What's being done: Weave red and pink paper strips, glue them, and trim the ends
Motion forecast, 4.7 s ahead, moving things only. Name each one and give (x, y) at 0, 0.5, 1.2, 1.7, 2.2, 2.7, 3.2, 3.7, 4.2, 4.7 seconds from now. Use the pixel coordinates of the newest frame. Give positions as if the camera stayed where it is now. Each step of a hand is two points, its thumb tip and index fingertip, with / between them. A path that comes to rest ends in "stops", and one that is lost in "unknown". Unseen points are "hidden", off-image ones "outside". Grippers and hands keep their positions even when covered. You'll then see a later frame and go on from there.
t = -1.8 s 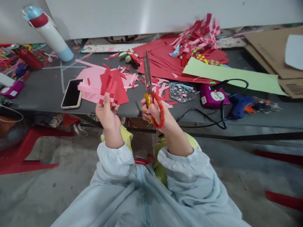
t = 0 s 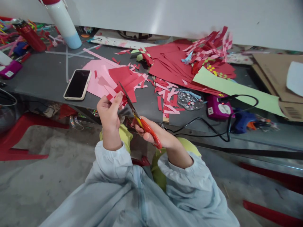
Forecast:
scissors with red and yellow handles: (138, 117) (138, 116) (139, 117) (139, 117) (140, 118) (141, 117) (152, 103) (167, 96) (172, 95) (178, 91)
woven red and pink paper strips: (116, 94) (118, 94) (118, 95) (119, 95) (119, 96) (115, 94) (118, 93) (126, 94) (135, 95) (140, 95)
left hand: (122, 90)/(119, 101) (125, 92)/(121, 102) (125, 95)/(123, 101) (126, 95)/(123, 102) (127, 96)/(123, 102) (122, 90)/(116, 101) (124, 91)/(121, 97) (123, 96)/(126, 90) (128, 101)/(137, 87) (130, 96)/(136, 86)
right hand: (145, 138)/(135, 129) (144, 133)/(136, 130) (141, 127)/(135, 131) (141, 126)/(138, 132) (141, 126)/(143, 132) (142, 124)/(141, 129) (152, 108)/(146, 113) (162, 101)/(159, 110) (159, 102)/(160, 104) (154, 107)/(165, 102)

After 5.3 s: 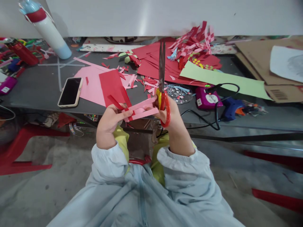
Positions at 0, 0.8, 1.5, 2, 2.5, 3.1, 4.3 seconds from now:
scissors with red and yellow handles: (162, 90) (136, 118) (136, 118) (137, 118) (136, 117) stops
woven red and pink paper strips: (130, 112) (104, 94) (103, 96) (105, 96) (109, 97) (103, 96) (112, 96)
left hand: (135, 112)/(127, 110) (106, 92)/(104, 102) (104, 93)/(101, 104) (106, 95)/(105, 103) (112, 94)/(109, 104) (107, 92)/(105, 107) (116, 94)/(116, 101)
right hand: (144, 110)/(154, 101) (140, 124)/(141, 129) (138, 124)/(141, 129) (138, 125)/(140, 129) (135, 126)/(139, 127) (132, 127)/(138, 127) (134, 123)/(137, 127)

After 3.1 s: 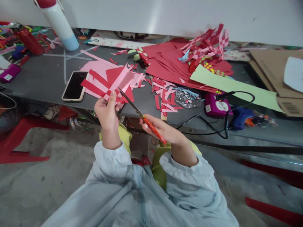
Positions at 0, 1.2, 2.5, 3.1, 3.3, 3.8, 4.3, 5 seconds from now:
woven red and pink paper strips: (111, 92) (120, 93) (118, 96) stops
left hand: (116, 89)/(112, 104) (125, 91)/(123, 98) (123, 99)/(124, 102) (124, 98)/(121, 103) (123, 98)/(122, 102) stops
right hand: (139, 127)/(144, 127) (142, 123)/(142, 127) (144, 129)/(140, 133) (142, 127)/(139, 133) (140, 127)/(139, 133) (140, 126)/(141, 133) stops

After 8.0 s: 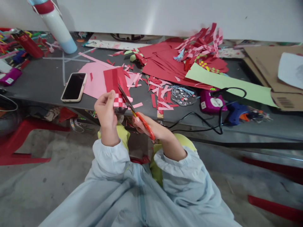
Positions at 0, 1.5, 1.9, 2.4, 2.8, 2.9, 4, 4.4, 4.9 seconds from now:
woven red and pink paper strips: (119, 99) (120, 102) (121, 103) (121, 103) (122, 103) (122, 103) (121, 103) (122, 104) (125, 107)
left hand: (114, 91)/(114, 97) (119, 92)/(117, 100) (118, 93)/(116, 100) (119, 93)/(117, 100) (118, 93)/(117, 100) (119, 93)/(117, 100) (118, 95)/(117, 101) (119, 96)/(117, 101) (122, 97)/(121, 103)

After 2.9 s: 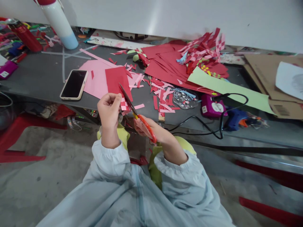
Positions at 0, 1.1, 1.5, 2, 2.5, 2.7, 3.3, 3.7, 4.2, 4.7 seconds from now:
scissors with red and yellow handles: (136, 115) (137, 115) (137, 115) (138, 114) (138, 113) (138, 113) (152, 102) (165, 97) (175, 92) (177, 93)
woven red and pink paper strips: (124, 103) (124, 103) (124, 104) (128, 107) (129, 107) (129, 107) (126, 101) (130, 115) (142, 113) (141, 109)
left hand: (122, 93)/(120, 100) (121, 95)/(119, 101) (121, 96)/(119, 101) (125, 97)/(123, 103) (127, 97)/(124, 103) (128, 97)/(125, 103) (123, 91)/(119, 98) (129, 100)/(124, 105) (133, 93)/(136, 108) (151, 110)/(143, 113)
right hand: (135, 120)/(139, 127) (134, 119)/(140, 129) (134, 119)/(140, 127) (136, 119)/(139, 126) (137, 118)/(141, 127) (138, 117)/(143, 127) (155, 99)/(147, 112) (161, 98)/(155, 108) (151, 104)/(161, 107) (151, 102)/(160, 105)

